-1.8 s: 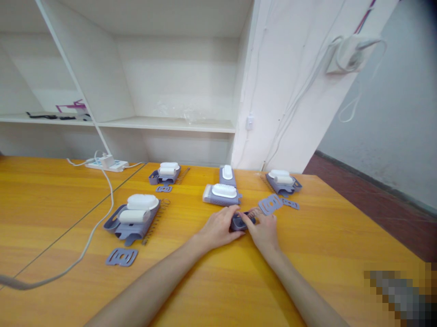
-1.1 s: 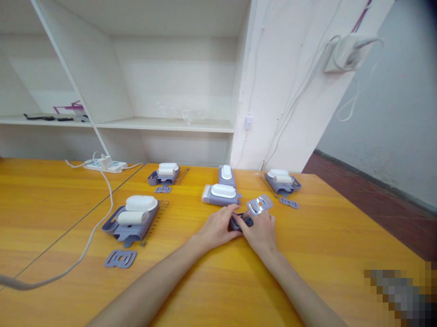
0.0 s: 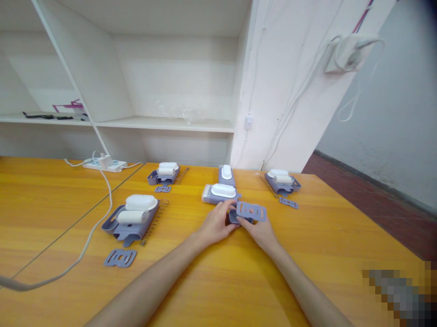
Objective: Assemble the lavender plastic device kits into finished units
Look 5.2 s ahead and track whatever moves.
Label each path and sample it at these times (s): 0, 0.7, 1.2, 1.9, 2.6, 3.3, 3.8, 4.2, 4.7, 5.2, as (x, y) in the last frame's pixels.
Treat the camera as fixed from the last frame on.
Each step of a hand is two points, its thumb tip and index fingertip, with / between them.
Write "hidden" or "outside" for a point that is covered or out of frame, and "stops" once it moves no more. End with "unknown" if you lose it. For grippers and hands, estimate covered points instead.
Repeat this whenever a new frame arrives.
lavender end cap: (237, 218) (237, 217) (237, 218) (238, 218) (240, 209) (278, 210) (273, 209) (271, 211) (264, 212) (264, 213)
slotted lavender plate: (251, 212) (261, 205) (251, 194) (246, 193) (213, 193) (242, 193) (241, 195) (239, 196) hidden hidden
metal wire spring: (246, 212) (247, 212) (245, 205) (243, 204) (229, 203) (258, 198) (256, 201) (253, 202) (257, 206) (255, 209)
lavender housing with white oval top: (221, 193) (221, 193) (221, 193) (221, 193) (221, 193) (222, 195) (223, 194) (223, 194) (235, 201) (235, 204)
left hand: (239, 226)/(238, 204) (239, 227)/(237, 203) (240, 227)/(238, 205) (240, 227)/(238, 204) (239, 218)/(232, 198) (221, 200)/(214, 188) (224, 204)/(214, 186) (225, 205)/(214, 186) (231, 212)/(223, 191) (231, 217)/(221, 189)
right hand: (240, 217)/(241, 209) (241, 214)/(239, 211) (240, 214)/(239, 211) (239, 213)/(239, 212) (242, 214)/(243, 202) (283, 201)/(282, 202) (278, 200)/(274, 202) (272, 200)/(268, 205) (264, 203)/(262, 199) (262, 203)/(259, 199)

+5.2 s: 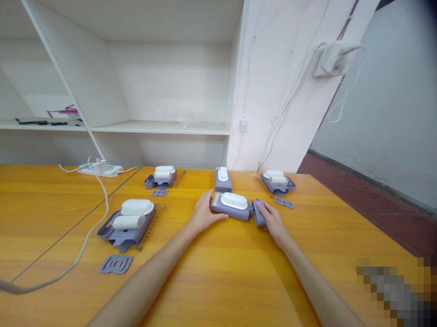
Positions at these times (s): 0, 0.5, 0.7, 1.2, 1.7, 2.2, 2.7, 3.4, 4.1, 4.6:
lavender housing with white oval top: (231, 205) (236, 210) (236, 210) (237, 210) (237, 210) (237, 212) (236, 210) stops
left hand: (228, 218)/(217, 191) (231, 228)/(223, 197) (232, 227)/(226, 200) (233, 226)/(226, 198) stops

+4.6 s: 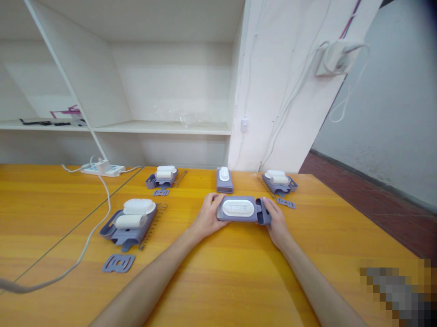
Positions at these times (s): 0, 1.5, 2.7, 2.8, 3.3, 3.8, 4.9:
left hand: (230, 221)/(227, 195) (231, 221)/(228, 196) (231, 224)/(229, 198) (231, 225)/(229, 198) (232, 227)/(231, 199) stops
right hand: (265, 201)/(260, 201) (257, 206)/(260, 202) (256, 204)/(255, 200) (256, 204)/(254, 200) (256, 202)/(255, 203) (254, 202)/(254, 204) (263, 201)/(260, 202)

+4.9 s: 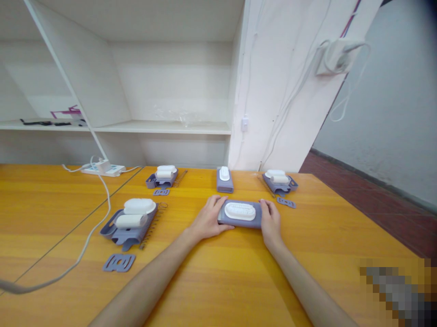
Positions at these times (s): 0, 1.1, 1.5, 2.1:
lavender end cap: (259, 215) (259, 230) (279, 238) (317, 251)
lavender housing with white oval top: (239, 213) (241, 214) (243, 212) (292, 225)
left hand: (233, 230)/(229, 197) (228, 216)/(221, 194) (225, 213)/(222, 194) (224, 213)/(223, 196)
right hand: (263, 201)/(260, 202) (255, 210)/(253, 200) (244, 223)/(238, 208) (277, 217)/(278, 211)

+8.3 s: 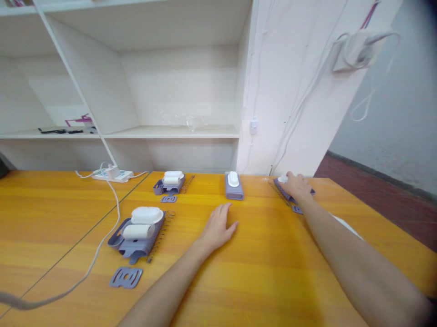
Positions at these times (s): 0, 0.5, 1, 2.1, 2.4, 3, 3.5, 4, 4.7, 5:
white oval cover: (283, 179) (286, 179) (286, 180) (262, 198) (256, 201) stops
lavender housing with keyhole slot: (284, 190) (284, 190) (284, 190) (284, 190) (284, 190) (287, 190) (286, 189) (267, 181) (241, 226) (239, 223)
right hand: (279, 180)/(288, 177) (280, 180)/(293, 174) (279, 180)/(289, 177) (257, 201)/(262, 191) (251, 203)/(259, 195) (287, 190)/(293, 187) (284, 191)/(295, 187) (267, 191)/(277, 177) (244, 236)/(242, 214) (253, 221)/(252, 211)

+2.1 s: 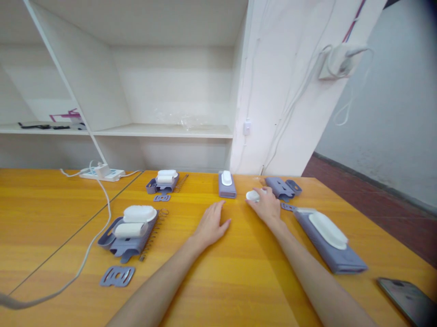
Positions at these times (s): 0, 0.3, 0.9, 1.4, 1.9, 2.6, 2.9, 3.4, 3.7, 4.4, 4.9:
lavender housing with keyhole slot: (279, 188) (279, 188) (277, 188) (276, 187) (259, 179) (234, 221) (232, 218) (227, 215) stops
left hand: (229, 220)/(227, 202) (229, 220)/(228, 203) (229, 220)/(227, 203) (229, 220)/(226, 202) (230, 220)/(228, 201) (239, 237)/(235, 210) (243, 236)/(233, 208) (240, 225)/(226, 206) stops
right hand: (249, 199)/(254, 189) (243, 201)/(251, 193) (277, 188)/(283, 186) (275, 189)/(284, 186) (258, 189)/(268, 176) (236, 231)/(235, 211) (245, 218)/(244, 208) (256, 213)/(255, 207) (258, 210)/(258, 204) (257, 210)/(255, 206) (259, 209)/(261, 203)

